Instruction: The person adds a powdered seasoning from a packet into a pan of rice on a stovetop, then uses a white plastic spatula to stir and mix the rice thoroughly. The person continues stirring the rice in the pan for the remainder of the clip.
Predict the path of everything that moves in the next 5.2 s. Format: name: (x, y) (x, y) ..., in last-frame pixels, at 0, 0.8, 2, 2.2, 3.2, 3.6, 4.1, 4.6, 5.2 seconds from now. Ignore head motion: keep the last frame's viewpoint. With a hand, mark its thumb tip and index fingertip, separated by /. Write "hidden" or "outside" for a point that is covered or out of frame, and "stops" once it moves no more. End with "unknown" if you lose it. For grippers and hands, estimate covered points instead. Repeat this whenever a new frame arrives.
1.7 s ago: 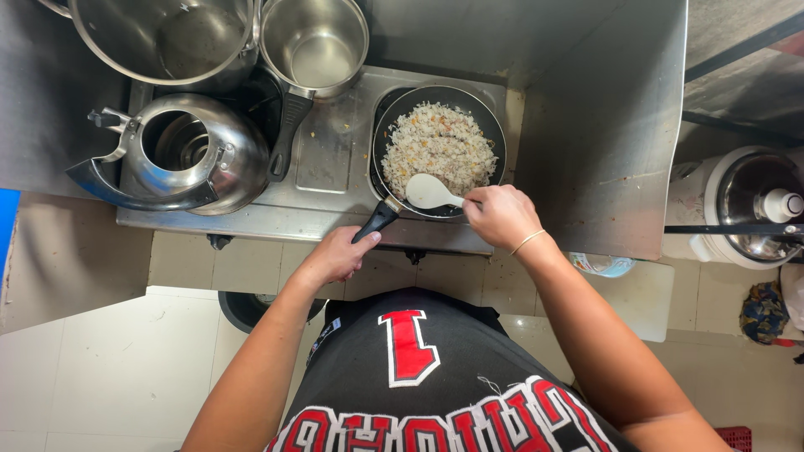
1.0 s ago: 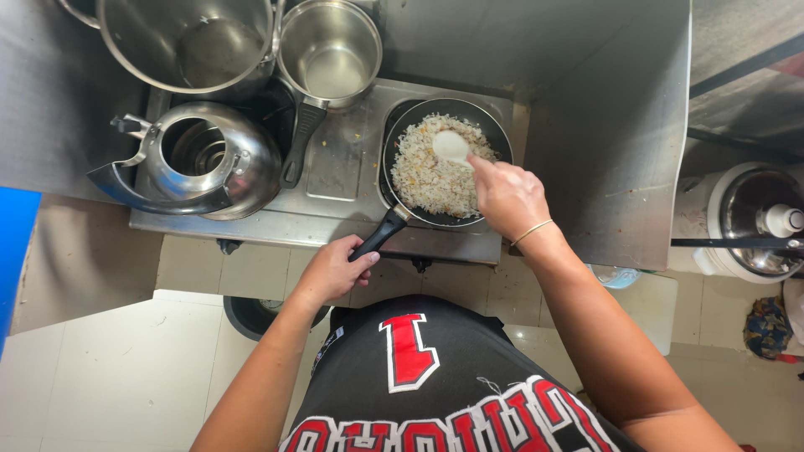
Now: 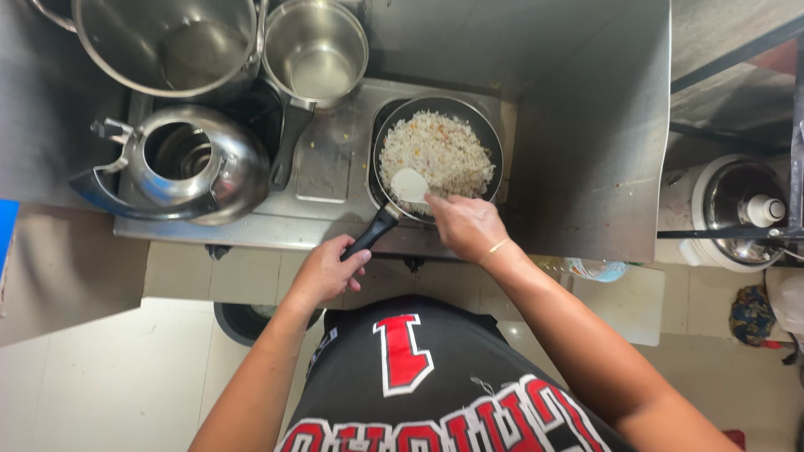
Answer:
white plastic rice spatula: (412, 187) (423, 192) (474, 170) (476, 145) (439, 128) (416, 127) (402, 162) (442, 145) (458, 191)
right hand: (439, 210)/(430, 194) (447, 216)/(440, 200) (484, 189)/(481, 186) (488, 170)/(488, 175) (451, 143)/(450, 146) (435, 148)/(430, 142) (425, 186)/(418, 174) (461, 167)/(455, 158) (500, 192)/(504, 198)

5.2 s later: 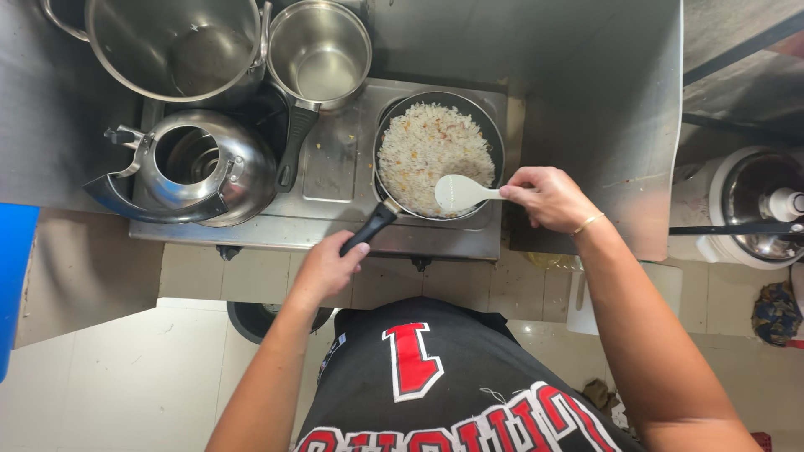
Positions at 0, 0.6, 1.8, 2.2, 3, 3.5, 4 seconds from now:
white plastic rice spatula: (464, 192) (458, 201) (397, 171) (394, 160) (425, 133) (461, 136) (478, 148)
right hand: (506, 193)/(510, 198) (487, 196)/(501, 193) (429, 171)/(440, 178) (422, 158)/(436, 163) (452, 134)/(460, 139) (486, 142)/(498, 149) (505, 152)/(512, 160)

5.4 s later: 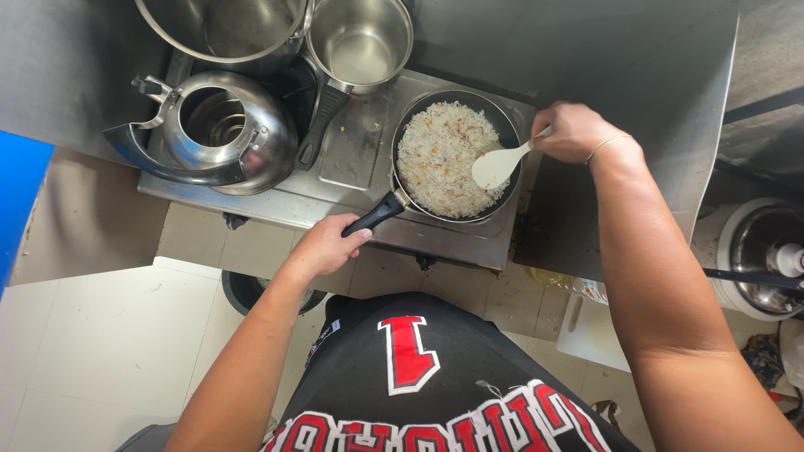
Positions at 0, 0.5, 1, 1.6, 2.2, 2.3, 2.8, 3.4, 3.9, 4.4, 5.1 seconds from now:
white plastic rice spatula: (499, 166) (483, 143) (477, 129) (440, 186) (493, 168) (494, 144) (470, 131) (445, 112) (427, 134) (460, 155) (442, 196)
right hand: (532, 147)/(535, 142) (521, 131)/(526, 124) (505, 129)/(517, 132) (470, 192)/(480, 192) (521, 176)/(531, 186) (520, 156)/(530, 169) (500, 135)/(511, 146) (473, 114)/(487, 124) (453, 130)/(469, 135) (482, 151)/(493, 160) (476, 195)/(491, 202)

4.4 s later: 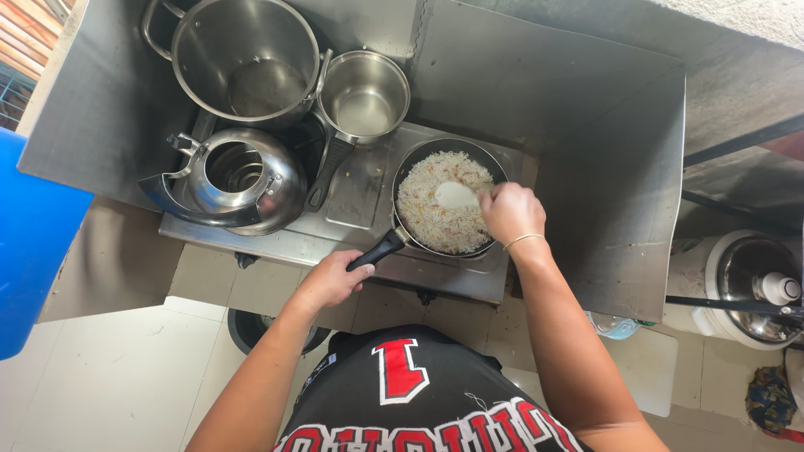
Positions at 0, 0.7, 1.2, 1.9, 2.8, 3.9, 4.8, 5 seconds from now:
white plastic rice spatula: (457, 196) (443, 233) (440, 218) (483, 230) (488, 217) (493, 169) (485, 225) (485, 200)
right hand: (477, 192)/(487, 200) (474, 231)/(487, 237) (465, 225)/(475, 231) (506, 231)/(517, 232) (513, 205)/(520, 202) (517, 191)/(512, 182) (528, 226)/(521, 222) (526, 214)/(519, 206)

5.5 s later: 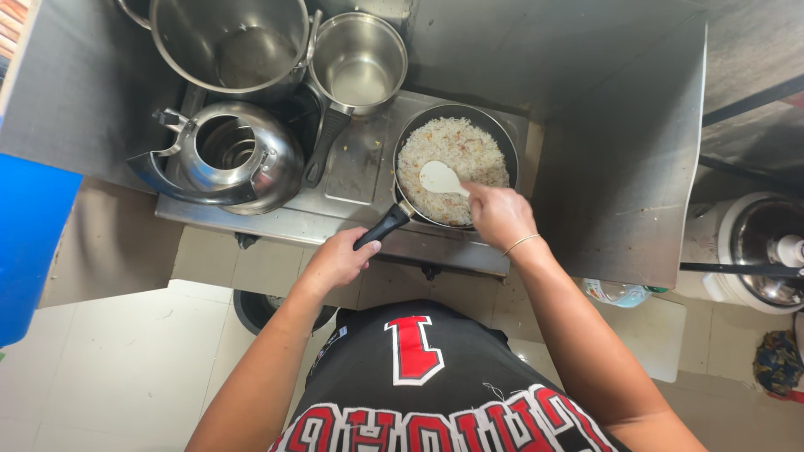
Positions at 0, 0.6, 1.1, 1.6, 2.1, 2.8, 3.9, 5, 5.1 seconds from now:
white plastic rice spatula: (442, 180) (414, 149) (466, 149) (492, 142) (471, 144) (483, 185) (480, 204) (462, 208) (452, 201)
right hand: (475, 197)/(465, 186) (452, 170)/(441, 156) (496, 166)/(498, 161) (522, 150)/(514, 147) (501, 168)/(496, 161) (511, 193)/(505, 195) (497, 208)/(494, 216) (492, 213)/(489, 216) (478, 212)/(477, 221)

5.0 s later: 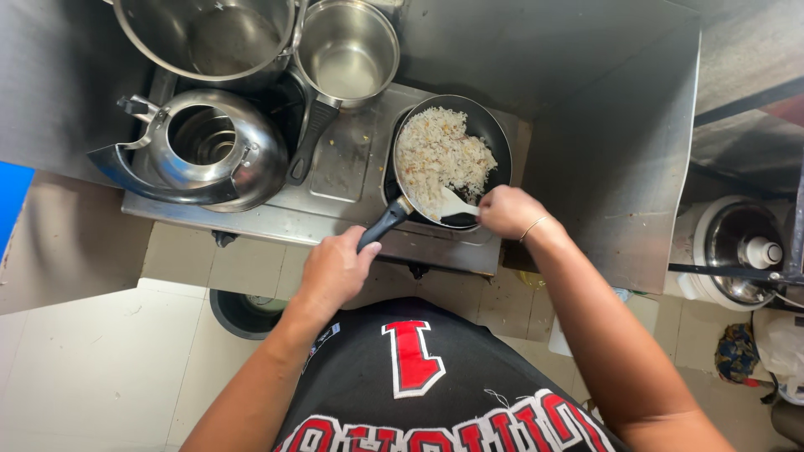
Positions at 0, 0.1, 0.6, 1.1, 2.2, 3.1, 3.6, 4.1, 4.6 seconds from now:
white plastic rice spatula: (452, 205) (442, 197) (460, 172) (484, 111) (449, 151) (427, 126) (460, 137) (418, 121) (420, 141)
black frying pan with rice: (452, 161) (449, 157) (442, 159) (440, 160) (442, 161) (440, 160) (441, 158) (440, 158) (434, 155)
left hand: (378, 243)/(366, 240) (379, 245)/(367, 242) (365, 245)/(358, 241) (358, 240)/(350, 237) (356, 239)/(348, 244) (354, 234)/(345, 238) (352, 231)/(344, 235) (353, 229)/(344, 229) (348, 227)/(338, 232)
right hand: (482, 210)/(479, 213) (469, 209)/(467, 218) (486, 201)/(478, 206) (514, 136)/(509, 126) (493, 164)/(479, 160) (463, 129)/(457, 123) (509, 142)/(496, 141) (452, 119)/(437, 114) (462, 131)/(441, 131)

